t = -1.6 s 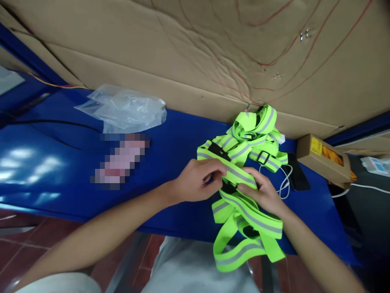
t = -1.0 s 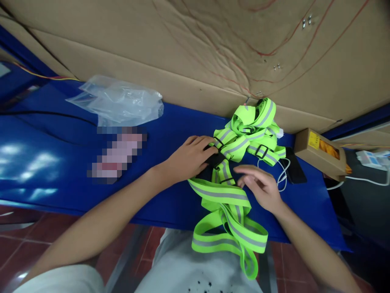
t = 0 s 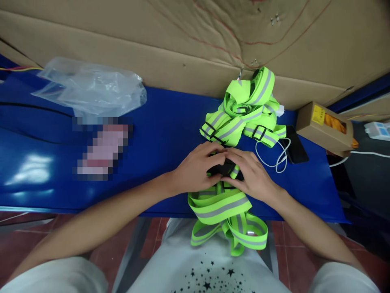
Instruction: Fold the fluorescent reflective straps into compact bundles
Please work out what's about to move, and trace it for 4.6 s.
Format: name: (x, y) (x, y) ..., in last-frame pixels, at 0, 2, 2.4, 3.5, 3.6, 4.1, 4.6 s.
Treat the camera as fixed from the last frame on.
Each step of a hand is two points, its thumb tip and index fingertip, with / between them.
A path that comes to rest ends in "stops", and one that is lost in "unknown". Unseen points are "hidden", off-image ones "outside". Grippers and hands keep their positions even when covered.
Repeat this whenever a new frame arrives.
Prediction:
fluorescent green reflective strap harness: (224, 202) (238, 143) (234, 141) (224, 154) (225, 157) (230, 159) (226, 166)
right hand: (224, 179)/(223, 156) outside (348, 145)/outside (241, 156)/(225, 140) (239, 157)/(224, 139) (240, 164)/(240, 141) (247, 198)/(233, 139)

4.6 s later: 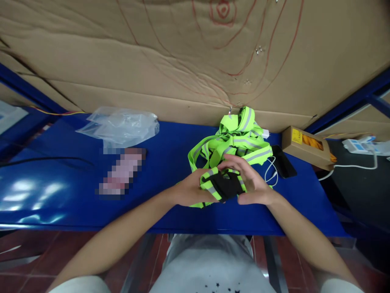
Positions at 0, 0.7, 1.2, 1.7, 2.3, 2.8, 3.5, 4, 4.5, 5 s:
fluorescent green reflective strap harness: (221, 177) (223, 180) (221, 179) (236, 171) (236, 174) (222, 185) (232, 183) (233, 180) (227, 190) (220, 187)
left hand: (224, 201)/(222, 195) (231, 204)/(227, 180) (230, 190)/(230, 162) (254, 177)/(254, 153) (247, 171)/(272, 181) (230, 173)/(236, 173) (226, 182)/(245, 183) (237, 185)/(244, 175) (210, 172)/(237, 155) (225, 182)/(234, 156)
right hand: (237, 200)/(225, 157) (234, 191)/(230, 192) (224, 179)/(215, 167) (249, 156)/(241, 142) (269, 152)/(250, 144) (242, 176)/(232, 147) (245, 179)/(233, 181) (240, 178)/(236, 154) (239, 193)/(232, 179) (231, 190)/(222, 196)

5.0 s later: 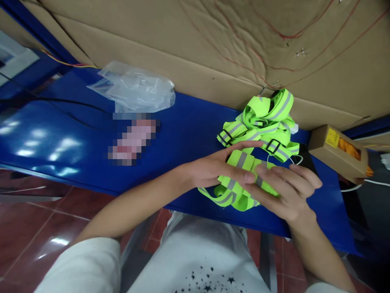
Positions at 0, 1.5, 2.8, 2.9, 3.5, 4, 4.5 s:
fluorescent green reflective strap harness: (241, 179) (234, 148) (254, 183) (250, 178) (252, 170) (252, 168) (249, 167)
left hand: (258, 177)/(266, 148) (236, 135)/(221, 118) (251, 182)/(268, 165) (250, 171)/(260, 148) (251, 158)/(251, 147) (256, 165)/(250, 147) (252, 172)/(245, 139)
right hand: (249, 185)/(243, 190) (251, 166)/(248, 142) (260, 169)/(236, 155) (251, 175)/(236, 152) (259, 167)/(260, 136) (255, 166)/(264, 132) (245, 173)/(247, 143)

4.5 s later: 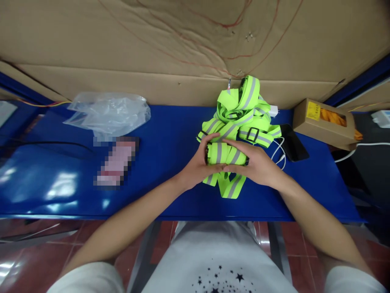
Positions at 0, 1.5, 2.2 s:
fluorescent green reflective strap harness: (227, 163) (223, 173) (221, 164)
left hand: (229, 167)/(220, 135) (232, 180)/(238, 167) (212, 151)/(225, 148)
right hand: (224, 169)/(220, 140) (221, 166)/(218, 148) (224, 167)/(211, 153)

